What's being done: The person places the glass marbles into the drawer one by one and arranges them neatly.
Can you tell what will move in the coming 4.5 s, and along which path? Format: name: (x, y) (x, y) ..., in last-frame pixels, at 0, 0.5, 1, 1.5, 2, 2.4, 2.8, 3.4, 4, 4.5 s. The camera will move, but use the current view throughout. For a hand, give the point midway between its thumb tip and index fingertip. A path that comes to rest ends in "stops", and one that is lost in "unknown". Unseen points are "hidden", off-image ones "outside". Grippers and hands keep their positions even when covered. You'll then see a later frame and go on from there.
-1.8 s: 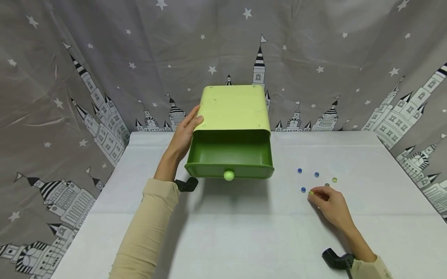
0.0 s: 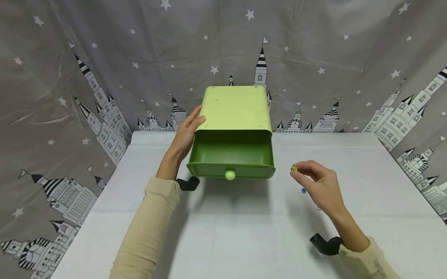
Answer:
yellow-green glass marble: (294, 168) (273, 159) (252, 146) (248, 143) (245, 156) hidden hidden hidden hidden hidden
right hand: (284, 170) (263, 162) (242, 150) (237, 146) (238, 144) (238, 145) (243, 149) (252, 153) (264, 156) (285, 161)

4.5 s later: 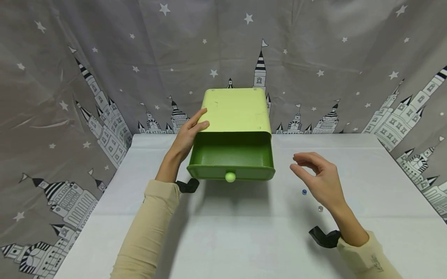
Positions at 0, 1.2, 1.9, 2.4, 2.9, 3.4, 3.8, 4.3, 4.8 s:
right hand: (284, 162) (301, 174) (295, 184) (296, 189) stops

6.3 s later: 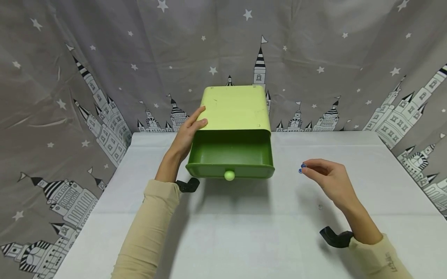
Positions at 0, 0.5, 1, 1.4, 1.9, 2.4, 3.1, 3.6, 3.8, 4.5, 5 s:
blue glass marble: (303, 165) (274, 157) (246, 147) (245, 144) hidden hidden hidden hidden hidden hidden hidden
right hand: (293, 166) (265, 160) (237, 150) (236, 146) (238, 147) (241, 148) (262, 151) (285, 157) (296, 159) (322, 171) (322, 175)

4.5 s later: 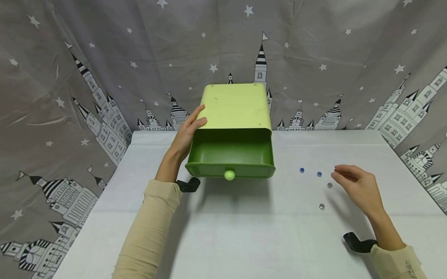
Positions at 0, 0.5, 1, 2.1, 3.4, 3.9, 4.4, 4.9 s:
gray glass marble: (330, 185) (330, 185) (330, 185) (329, 185) (329, 184) (329, 184) (323, 177) (311, 170)
right hand: (323, 171) (324, 174) (321, 180) (320, 186) (321, 185) (320, 185) (311, 176) (300, 171)

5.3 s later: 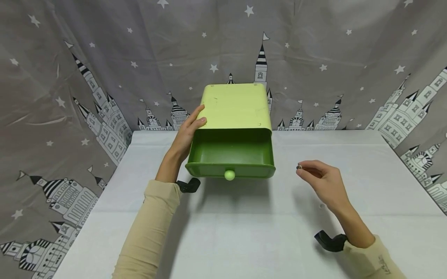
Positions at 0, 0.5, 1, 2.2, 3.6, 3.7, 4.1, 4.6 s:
gray glass marble: (299, 167) (287, 158) (267, 146) (238, 141) hidden hidden hidden hidden
right hand: (289, 168) (277, 160) (258, 150) (228, 143) (232, 142) (233, 142) (247, 146) (285, 149)

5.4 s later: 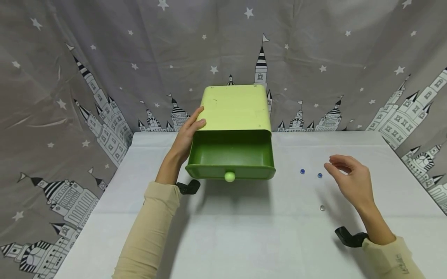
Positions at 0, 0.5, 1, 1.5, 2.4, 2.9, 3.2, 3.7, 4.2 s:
right hand: (319, 162) (329, 166) (333, 172) (330, 178) stops

